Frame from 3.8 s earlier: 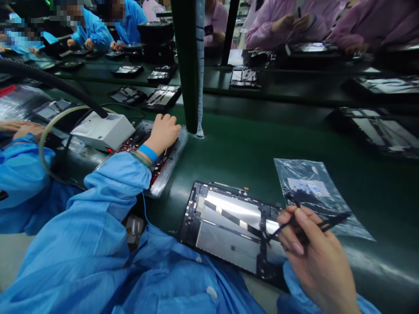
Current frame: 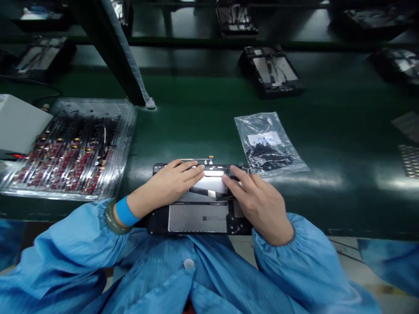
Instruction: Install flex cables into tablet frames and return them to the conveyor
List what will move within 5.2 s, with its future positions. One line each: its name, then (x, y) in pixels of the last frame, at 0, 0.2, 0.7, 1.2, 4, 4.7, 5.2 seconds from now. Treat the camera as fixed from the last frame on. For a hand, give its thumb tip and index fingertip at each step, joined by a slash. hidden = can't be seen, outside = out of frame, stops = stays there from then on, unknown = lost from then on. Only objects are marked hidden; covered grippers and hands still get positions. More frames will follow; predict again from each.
black tablet frame with silver panel: (200, 202) (203, 200) (203, 172) (162, 166) hidden (204, 74) (204, 74)
black foam pad: hidden hidden (203, 222) (214, 202) hidden (165, 84) (165, 84)
black tweezers: (226, 198) (258, 205) (278, 199) (264, 208) hidden (200, 161) (190, 172)
thin black flex cable: (212, 176) (215, 177) (198, 146) hidden hidden hidden hidden
thin black flex cable: (200, 160) (200, 160) hidden hidden (197, 161) (183, 161) (175, 153)
left hand: (189, 180)/(204, 176) (193, 177)/(202, 176) (177, 143)/(171, 149) (191, 186)/(183, 194) (191, 164)/(191, 162) (173, 154)/(178, 150) (182, 159)/(189, 169)
right hand: (237, 186)/(226, 177) (262, 191)/(250, 178) (260, 195)/(245, 188) (244, 210)/(231, 187) unknown

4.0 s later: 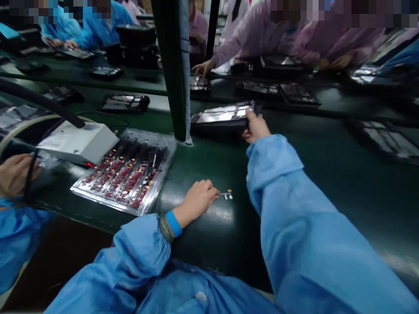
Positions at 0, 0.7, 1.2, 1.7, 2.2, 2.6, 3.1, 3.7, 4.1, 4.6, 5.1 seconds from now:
black tweezers: hidden (228, 196) (222, 205) (211, 204) (143, 234) (67, 236) (329, 269) (343, 244) (337, 237) (342, 242) (345, 244)
thin black flex cable: (223, 194) (211, 193) (206, 184) (209, 186) (205, 182) (191, 171) (195, 187) (202, 181) stops
left hand: (218, 197)/(217, 194) (207, 185)/(211, 182) (219, 192)/(219, 202) (210, 199)/(213, 202) (208, 183)/(214, 182) (201, 177)/(202, 173) (199, 179)/(201, 177) (209, 190)/(211, 184) (210, 188)/(212, 184) stops

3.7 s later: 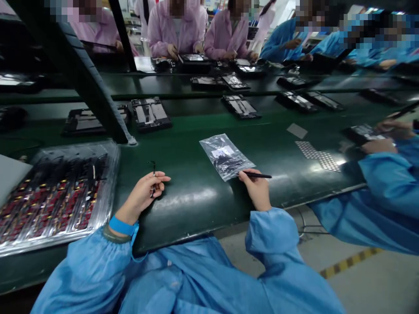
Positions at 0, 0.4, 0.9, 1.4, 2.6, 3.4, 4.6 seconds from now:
black tweezers: (255, 175) (252, 172) (254, 174) (256, 175) (241, 179) (187, 187) (263, 171)
thin black flex cable: (154, 174) (155, 172) (154, 172) (155, 173) (172, 175) (174, 180) (180, 173)
left hand: (163, 180)/(164, 174) (165, 177)/(165, 174) (162, 176)/(165, 173) (164, 176)/(165, 174) (182, 182)/(183, 181) (188, 192)/(181, 193) (191, 180)/(189, 182)
right hand: (240, 173)/(243, 172) (237, 169)/(237, 169) (241, 170)/(242, 171) (242, 171)/(243, 172) (228, 174)/(229, 177) (186, 180)/(187, 184) (262, 166)/(262, 172)

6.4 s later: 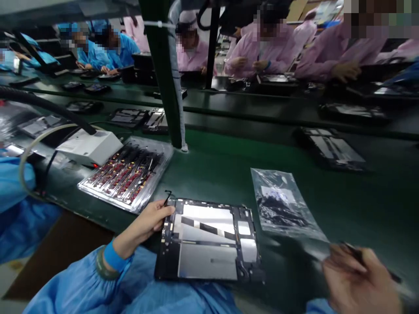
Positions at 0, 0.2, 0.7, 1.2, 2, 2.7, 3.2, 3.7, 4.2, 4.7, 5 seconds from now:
black tablet frame with silver panel: (208, 240) (207, 235) (199, 232) (199, 232) (199, 232) (199, 232) (199, 232) (202, 233) (206, 232) stops
black tweezers: (367, 260) (302, 229) (235, 199) (249, 198) (173, 242) (289, 231) (238, 221) (209, 222) (222, 230) stops
thin black flex cable: (167, 199) (160, 199) (176, 204) (181, 209) (173, 219) (252, 223) (222, 206) (212, 205) (216, 211) stops
left hand: (179, 205)/(173, 211) (176, 207)/(172, 200) (180, 209)/(188, 211) (180, 213)/(190, 222) (172, 217)/(174, 217) (156, 155)/(158, 159) (180, 187)/(186, 182) (202, 212)/(204, 212) (200, 212)/(213, 207) stops
right hand: (361, 243)/(347, 236) (286, 220)/(287, 220) (218, 196)/(222, 198) (232, 193)/(229, 199) (176, 226)/(173, 231) (264, 210)/(266, 213) (236, 213)/(227, 205) (221, 213)/(213, 206) (233, 222)/(222, 215) (231, 220)/(223, 212) (231, 219)/(223, 213)

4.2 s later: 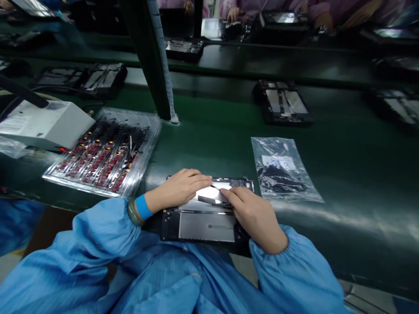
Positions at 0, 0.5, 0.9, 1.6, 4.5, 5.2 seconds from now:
black tablet frame with silver panel: (207, 211) (209, 208) (212, 206) (213, 214) (180, 86) (72, 68)
black tweezers: (223, 205) (225, 205) (225, 205) (277, 218) (206, 87) (214, 125)
left hand: (198, 190)/(212, 183) (199, 188)/(212, 184) (199, 189)/(212, 185) (207, 182)/(202, 180) (184, 164)/(186, 161) (194, 177)/(198, 176)
right hand: (234, 196)/(222, 191) (232, 194)/(223, 187) (232, 193)/(223, 188) (262, 209)/(257, 216) (198, 88)/(202, 94) (203, 127)/(204, 132)

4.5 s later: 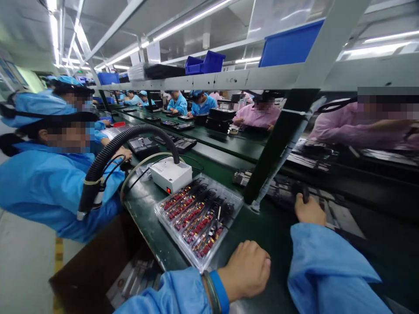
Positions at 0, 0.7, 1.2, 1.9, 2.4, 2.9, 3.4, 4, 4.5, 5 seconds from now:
black tablet frame with silver panel: (318, 208) (277, 189) stops
black tweezers: (306, 194) (314, 238) (269, 197) outside outside outside outside outside outside (127, 241)
thin black flex cable: hidden hidden hidden (220, 214) (220, 210) (215, 218) (223, 223) outside outside (266, 289)
left hand: (269, 267)/(269, 263) (288, 301)/(293, 304) (284, 300)/(281, 297) (222, 230)/(217, 224) (217, 216)/(214, 215) (216, 216)/(216, 219) (223, 221)/(222, 222) outside outside (270, 313)/(261, 301)
right hand: (297, 192)/(297, 196) (298, 233)/(293, 237) (264, 194)/(266, 191) outside outside outside outside outside outside (124, 252)/(112, 250)

